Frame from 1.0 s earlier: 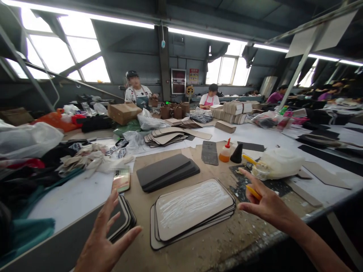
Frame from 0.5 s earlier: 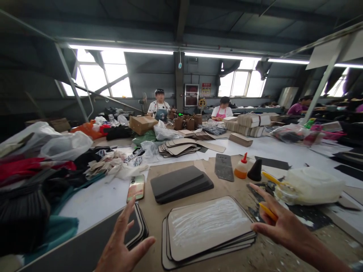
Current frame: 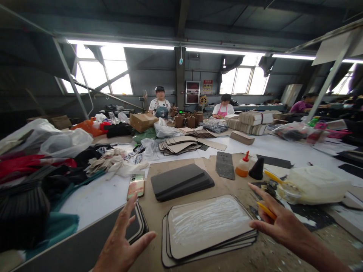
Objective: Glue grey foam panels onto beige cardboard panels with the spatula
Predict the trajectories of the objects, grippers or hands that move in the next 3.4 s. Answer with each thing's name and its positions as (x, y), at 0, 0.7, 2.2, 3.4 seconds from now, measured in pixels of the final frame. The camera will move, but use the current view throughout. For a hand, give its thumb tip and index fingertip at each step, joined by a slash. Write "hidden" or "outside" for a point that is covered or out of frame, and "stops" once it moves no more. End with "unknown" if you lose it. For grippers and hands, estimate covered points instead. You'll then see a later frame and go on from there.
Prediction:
yellow-handled glue brush: (267, 211) (267, 213) (276, 228) (277, 217)
left hand: (149, 225)/(133, 195) (168, 190)/(161, 170) (175, 185)/(172, 184) unknown
right hand: (251, 216)/(252, 184) (249, 214)/(247, 192) (258, 226)/(255, 218) (264, 210)/(258, 216)

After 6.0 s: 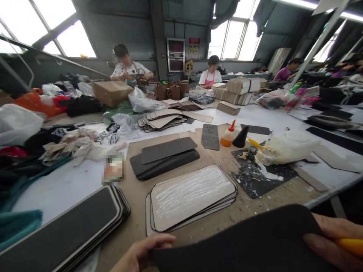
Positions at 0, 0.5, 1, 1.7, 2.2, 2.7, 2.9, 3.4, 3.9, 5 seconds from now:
yellow-handled glue brush: hidden (250, 193) (228, 176) (227, 175) (227, 175) (226, 174) (228, 173) (226, 177) (233, 176) (244, 212)
grey foam panel: hidden (197, 212) (192, 192) (193, 193) (188, 197) (190, 194) (194, 193) (190, 198) (188, 196) (177, 206)
beige cardboard panel: (192, 195) (192, 195) (192, 195) (192, 195) (192, 195) (192, 195) (192, 195) (188, 197) (187, 196) (179, 208)

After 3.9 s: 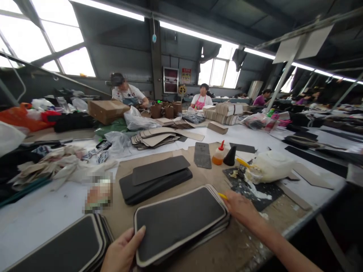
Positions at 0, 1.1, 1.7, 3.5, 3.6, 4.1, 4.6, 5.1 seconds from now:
yellow-handled glue brush: (225, 197) (239, 237) (220, 214) (222, 203) stops
grey foam panel: (180, 222) (170, 236) (155, 253) (174, 229) (175, 230) (175, 231) (178, 229) (176, 228)
beige cardboard panel: (180, 223) (171, 237) (155, 253) (173, 230) stops
left hand: (149, 230)/(148, 230) (139, 259)/(134, 250) unknown
right hand: (226, 198)/(225, 203) (224, 230)/(217, 230) (219, 216)/(216, 218) (211, 204)/(218, 209) (212, 206)/(219, 210) (213, 209)/(222, 212) (212, 208)/(220, 213) (212, 209)/(220, 214)

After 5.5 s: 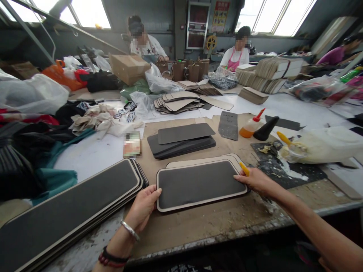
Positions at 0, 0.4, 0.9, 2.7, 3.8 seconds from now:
yellow-handled glue brush: (250, 175) (259, 171) (199, 165) (203, 162) (198, 169)
grey foam panel: (200, 184) (196, 184) (150, 175) (81, 200) (81, 200)
beige cardboard panel: (200, 185) (196, 184) (150, 176) (81, 201) (81, 201)
left hand: (168, 190)/(168, 190) (162, 187)/(163, 183) (47, 218)/(69, 205) unknown
right hand: (234, 176)/(242, 182) (241, 171)/(246, 174) (179, 160)/(189, 163) (196, 145)/(199, 161) (199, 160)/(201, 164)

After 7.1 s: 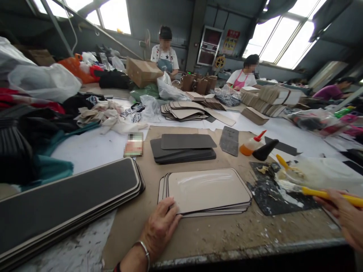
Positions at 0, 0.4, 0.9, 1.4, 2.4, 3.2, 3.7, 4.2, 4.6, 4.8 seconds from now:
yellow-handled glue brush: (323, 195) (203, 182) (222, 176) (250, 190) (193, 201) (200, 181) (211, 205) (265, 199) (262, 189) (245, 195)
beige cardboard panel: (208, 190) (208, 190) (208, 190) (208, 190) (204, 190) (204, 190) (206, 190) (201, 191) stops
left hand: (176, 213)/(180, 209) (175, 213)/(180, 210) (176, 215)/(180, 209) (177, 217)/(180, 208) (164, 193)/(166, 189) (172, 188)/(167, 186) (173, 188)/(167, 193) (172, 189)/(165, 195) (169, 194)/(160, 200) (170, 193)/(163, 198)
right hand: (317, 187)/(318, 191) (204, 176)/(204, 177) (222, 171)/(223, 173) (246, 187)/(244, 188) (194, 195)/(195, 197) (203, 175)/(202, 177) (217, 198)/(216, 199) (266, 194)/(266, 196) (262, 186)/(260, 187) (245, 190)/(243, 191)

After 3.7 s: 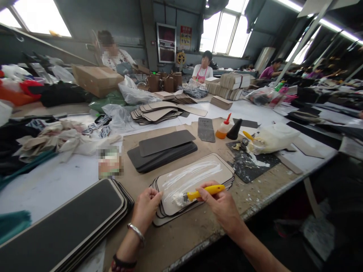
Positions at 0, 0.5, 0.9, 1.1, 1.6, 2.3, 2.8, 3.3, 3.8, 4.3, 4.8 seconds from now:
yellow-handled glue brush: (199, 194) (241, 171) (237, 164) (225, 174) (193, 197) (230, 164) (243, 166) (213, 201) (247, 173) (193, 140) (199, 138)
grey foam panel: (167, 142) (167, 142) (167, 142) (167, 142) (167, 142) (167, 142) (167, 142) (167, 142) (167, 142) (165, 141) (170, 134)
left hand: (163, 191)/(158, 199) (161, 193)/(156, 202) (159, 199)/(152, 209) (160, 197)/(154, 206) (164, 196)/(160, 202) (161, 199)/(155, 207) (163, 199)/(156, 208) (165, 198)/(159, 206) (163, 198)/(158, 206) (162, 201)/(157, 208) unknown
right hand: (202, 186)/(202, 187) (241, 167)/(242, 168) (236, 161)/(236, 163) (224, 170)/(223, 171) (195, 192)/(195, 192) (227, 159)/(228, 161) (240, 163)/(240, 164) (213, 197)/(211, 199) (241, 168)/(240, 170) (185, 142)/(184, 143) (193, 137)/(190, 139)

